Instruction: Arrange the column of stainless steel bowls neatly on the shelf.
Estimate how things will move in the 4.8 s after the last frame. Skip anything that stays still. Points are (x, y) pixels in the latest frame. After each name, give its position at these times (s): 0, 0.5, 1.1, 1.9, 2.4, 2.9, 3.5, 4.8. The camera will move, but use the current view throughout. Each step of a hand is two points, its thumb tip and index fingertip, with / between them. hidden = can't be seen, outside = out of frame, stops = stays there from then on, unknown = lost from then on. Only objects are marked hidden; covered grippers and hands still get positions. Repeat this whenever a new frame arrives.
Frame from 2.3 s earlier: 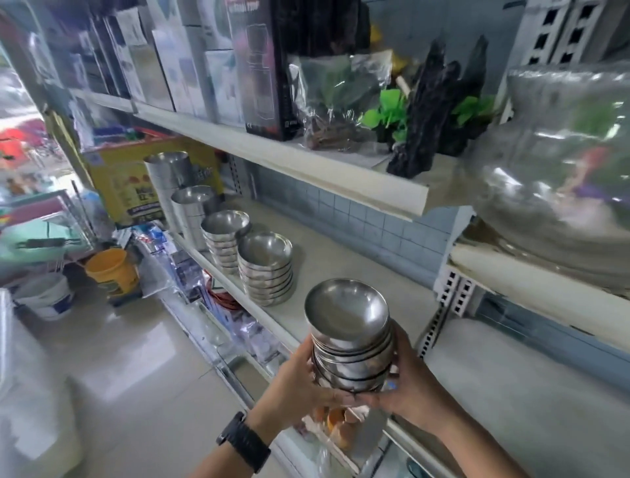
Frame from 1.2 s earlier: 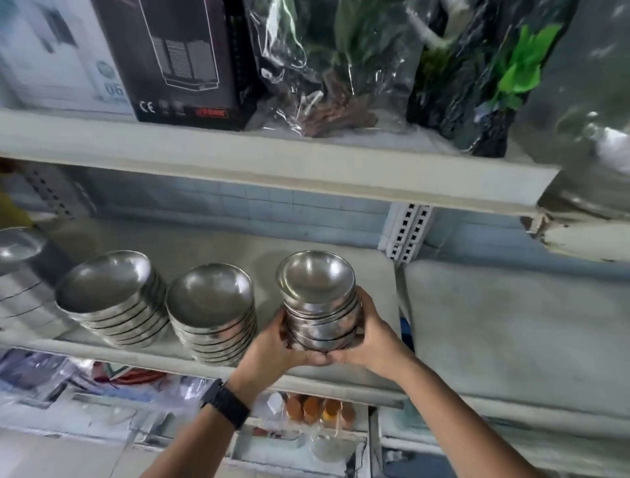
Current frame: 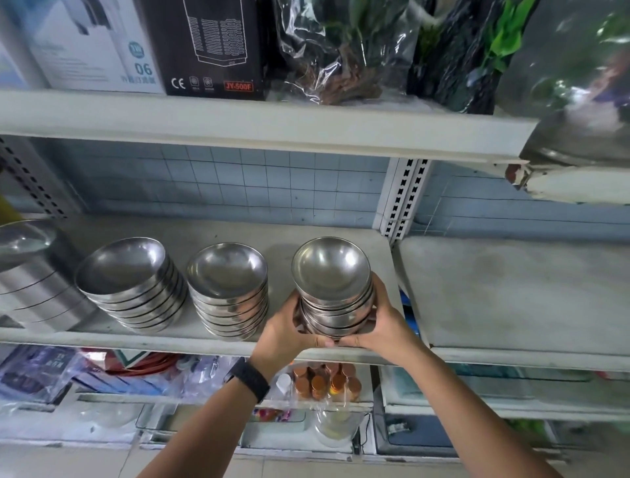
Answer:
left hand: (338, 349)/(313, 296) (335, 347)/(311, 297) (333, 344)/(310, 291) (333, 345)/(311, 296) (339, 344)/(314, 283) (334, 335)/(316, 295) (342, 328)/(318, 280) (345, 332)/(322, 268)
right hand: (336, 341)/(362, 271) (334, 342)/(360, 267) (336, 342)/(372, 265) (336, 338)/(359, 271) (344, 328)/(372, 264) (343, 321)/(360, 270) (346, 313)/(363, 259) (349, 317)/(359, 266)

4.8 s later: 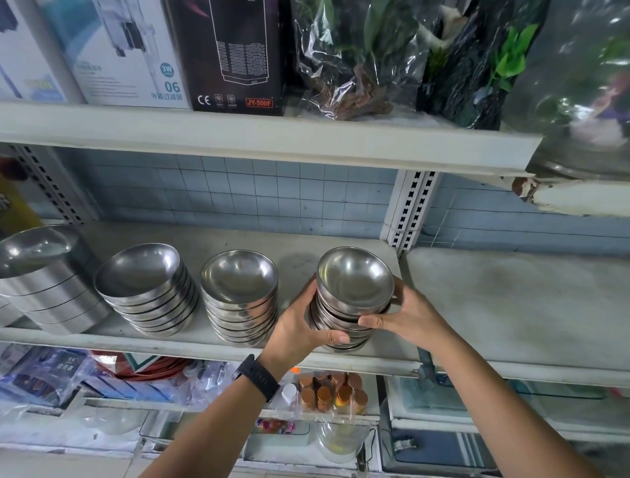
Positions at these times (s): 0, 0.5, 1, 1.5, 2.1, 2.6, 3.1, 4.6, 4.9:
left hand: (353, 340)/(331, 276) (350, 346)/(329, 281) (345, 344)/(327, 286) (351, 343)/(317, 277) (352, 340)/(331, 285) (349, 362)/(309, 292) (350, 351)/(315, 290) (346, 349)/(320, 312) (342, 351)/(321, 312)
right hand: (358, 325)/(368, 275) (354, 339)/(366, 273) (357, 338)/(367, 281) (358, 341)/(368, 282) (354, 328)/(363, 273) (352, 355)/(388, 273) (343, 355)/(374, 292) (343, 352)/(363, 294) (343, 353)/(362, 297)

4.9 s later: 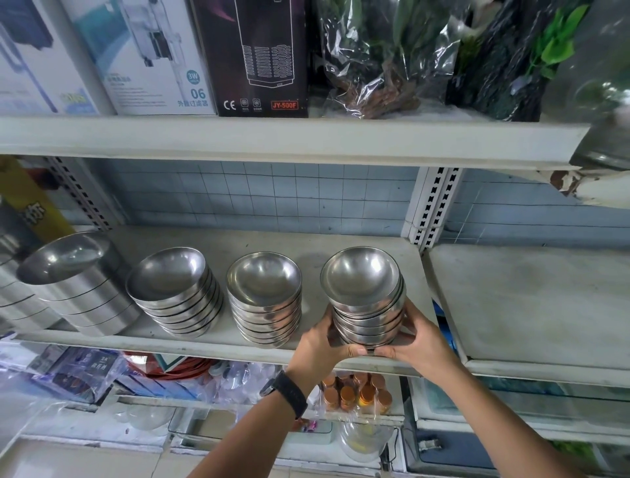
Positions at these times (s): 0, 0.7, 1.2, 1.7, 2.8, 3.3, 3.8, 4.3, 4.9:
stack of small stainless steel bowls: (364, 297) (365, 297) (365, 297) (370, 298) (369, 297) (369, 299) (366, 300) (372, 299) (378, 300)
left hand: (368, 352)/(345, 312) (376, 338)/(347, 296) (378, 335)/(348, 294) (379, 337)/(351, 289) (382, 327)/(350, 279) (379, 325)/(348, 275) (381, 334)/(345, 276) (380, 342)/(342, 272) (376, 346)/(338, 274)
right hand: (369, 355)/(387, 297) (395, 327)/(414, 255) (372, 322)/(389, 244) (380, 324)/(400, 254) (380, 319)/(402, 235) (386, 316)/(394, 249) (392, 317)/(402, 265) (378, 336)/(391, 281) (378, 350)/(392, 299)

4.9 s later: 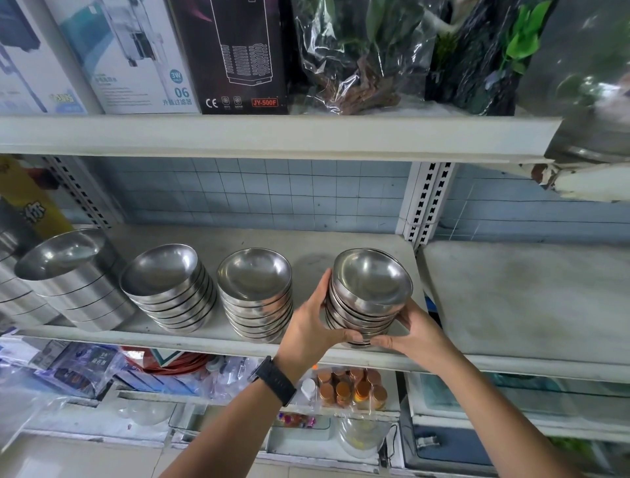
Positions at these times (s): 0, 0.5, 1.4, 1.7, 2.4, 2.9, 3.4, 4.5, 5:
left hand: (364, 340)/(328, 270) (362, 333)/(325, 271) (359, 325)/(323, 273) (357, 327)/(329, 282) (358, 325)/(334, 277) (358, 324)/(333, 278) (363, 334)/(335, 284) (360, 339)/(331, 292) (358, 338)/(331, 293)
right hand: (367, 344)/(382, 294) (363, 337)/(379, 291) (367, 332)/(380, 282) (367, 331)/(377, 285) (371, 319)/(379, 259) (370, 319)/(378, 264) (359, 338)/(381, 282) (354, 348)/(380, 294) (358, 345)/(378, 303)

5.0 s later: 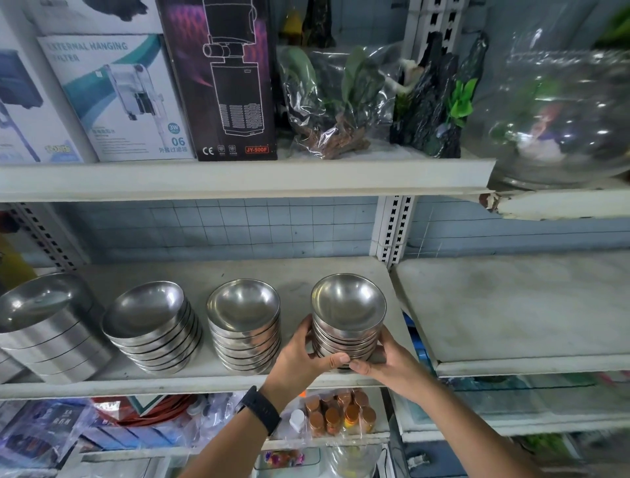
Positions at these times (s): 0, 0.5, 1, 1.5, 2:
right hand: (348, 365)/(362, 322) (351, 374)/(359, 323) (349, 352)/(358, 318) (343, 348)/(355, 314) (349, 364)/(367, 311)

